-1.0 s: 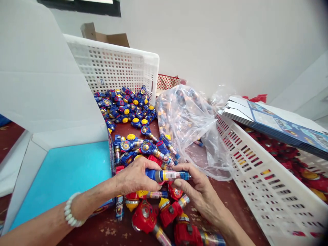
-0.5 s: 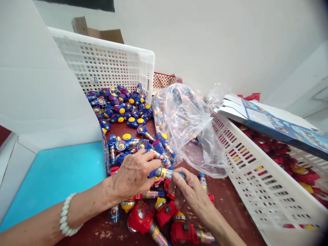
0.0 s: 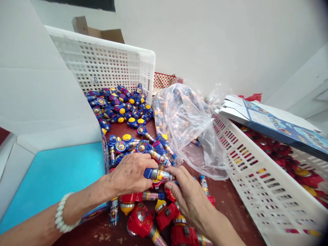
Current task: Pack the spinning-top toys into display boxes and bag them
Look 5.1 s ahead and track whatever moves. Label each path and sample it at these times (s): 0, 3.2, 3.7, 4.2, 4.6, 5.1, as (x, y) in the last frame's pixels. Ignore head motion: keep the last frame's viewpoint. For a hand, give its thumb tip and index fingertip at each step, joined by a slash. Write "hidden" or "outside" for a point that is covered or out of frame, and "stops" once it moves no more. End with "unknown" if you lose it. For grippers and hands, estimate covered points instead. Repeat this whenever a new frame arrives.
blue spinning-top toy head: hidden (143, 130) (121, 155) (118, 170) (123, 168) (130, 166)
left hand: (151, 177)/(155, 176) (148, 140)/(151, 127) (131, 164)/(129, 146) (130, 159)/(128, 154) (130, 150)/(133, 153) unknown

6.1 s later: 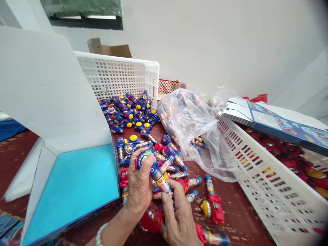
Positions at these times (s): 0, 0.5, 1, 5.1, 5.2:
blue spinning-top toy head: (149, 164) (149, 164) (146, 167) (158, 152) (158, 152)
candy tube toy handle: (165, 187) (163, 189) (158, 186) (172, 166) (172, 166)
red spinning-top toy: (152, 219) (152, 219) (152, 219) (152, 219) (156, 226)
red spinning-top toy: (203, 235) (203, 235) (203, 235) (203, 235) (194, 230)
left hand: (151, 154)/(146, 151) (153, 154)/(147, 149) (149, 157)/(144, 152) (119, 230)/(128, 206) (139, 236)/(151, 212)
right hand: (164, 196)/(164, 181) (162, 199)/(164, 183) (159, 191)/(157, 186) outside/(223, 241) outside/(192, 221)

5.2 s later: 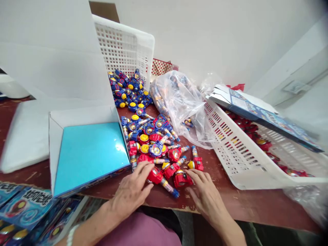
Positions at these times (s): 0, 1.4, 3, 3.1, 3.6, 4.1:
red spinning-top toy: (158, 178) (99, 197) (80, 168) (79, 168) (84, 148) (69, 150)
red spinning-top toy: (183, 180) (125, 150) (105, 123) (100, 123) (102, 119) (146, 113)
open display box with blue insert: (85, 128) (85, 128) (82, 133) (80, 131) (91, 132) (84, 130)
left hand: (148, 182)/(155, 168) (99, 202)/(114, 185) (87, 170)/(69, 151) (86, 172)/(73, 149) (88, 146)/(80, 135) (74, 142)/(81, 138)
right hand: (192, 185)/(184, 170) (129, 147)/(135, 131) (106, 123)/(115, 110) (102, 124)/(110, 110) (106, 121)/(107, 109) (148, 110)/(158, 103)

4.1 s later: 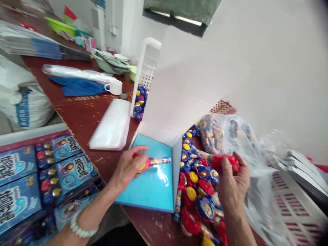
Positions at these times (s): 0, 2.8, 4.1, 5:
open display box with blue insert: (156, 147) (149, 163) (149, 162) (150, 159)
left hand: (148, 156)/(149, 151) (123, 162)/(137, 147) (126, 157)/(137, 147) (128, 156)/(136, 149)
right hand: (225, 161)/(233, 155) (134, 154)/(130, 149) (137, 148)/(145, 140) (141, 146)/(144, 139)

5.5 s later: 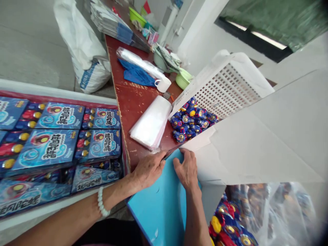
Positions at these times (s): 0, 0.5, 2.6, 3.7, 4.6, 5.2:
red spinning-top toy: hidden hidden (200, 186) (176, 164) hidden hidden
red spinning-top toy: hidden hidden outside (195, 167) (199, 163) (189, 163)
open display box with blue insert: (183, 178) (185, 178) (197, 181) (197, 181) (193, 182) (192, 180)
left hand: (164, 161)/(171, 155) (161, 161)/(170, 152) (208, 205)/(202, 175) (190, 170)/(182, 158) (177, 166)/(181, 150) (166, 168)/(177, 153)
right hand: (179, 158)/(180, 150) (174, 161)/(172, 153) outside (196, 169)/(201, 156) (193, 167)/(205, 152) (184, 169)/(189, 151)

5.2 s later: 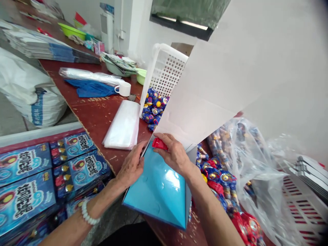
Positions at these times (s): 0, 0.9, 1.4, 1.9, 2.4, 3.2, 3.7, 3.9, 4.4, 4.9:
red spinning-top toy: (160, 144) (176, 146) stops
red spinning-top toy: hidden outside outside (255, 245) (238, 230) (206, 158) (204, 155) (203, 153) (193, 154) (202, 159)
open display box with blue insert: (167, 156) (174, 153) stops
left hand: (143, 157)/(148, 141) (146, 156)/(145, 138) (196, 231)/(216, 225) outside (203, 218)/(197, 217) (164, 143)/(168, 138) (171, 146)/(179, 138) (171, 146)/(178, 139) (171, 148)/(179, 141) (180, 155)/(195, 146)
right hand: (154, 150)/(153, 134) (204, 173)/(207, 158) outside unknown

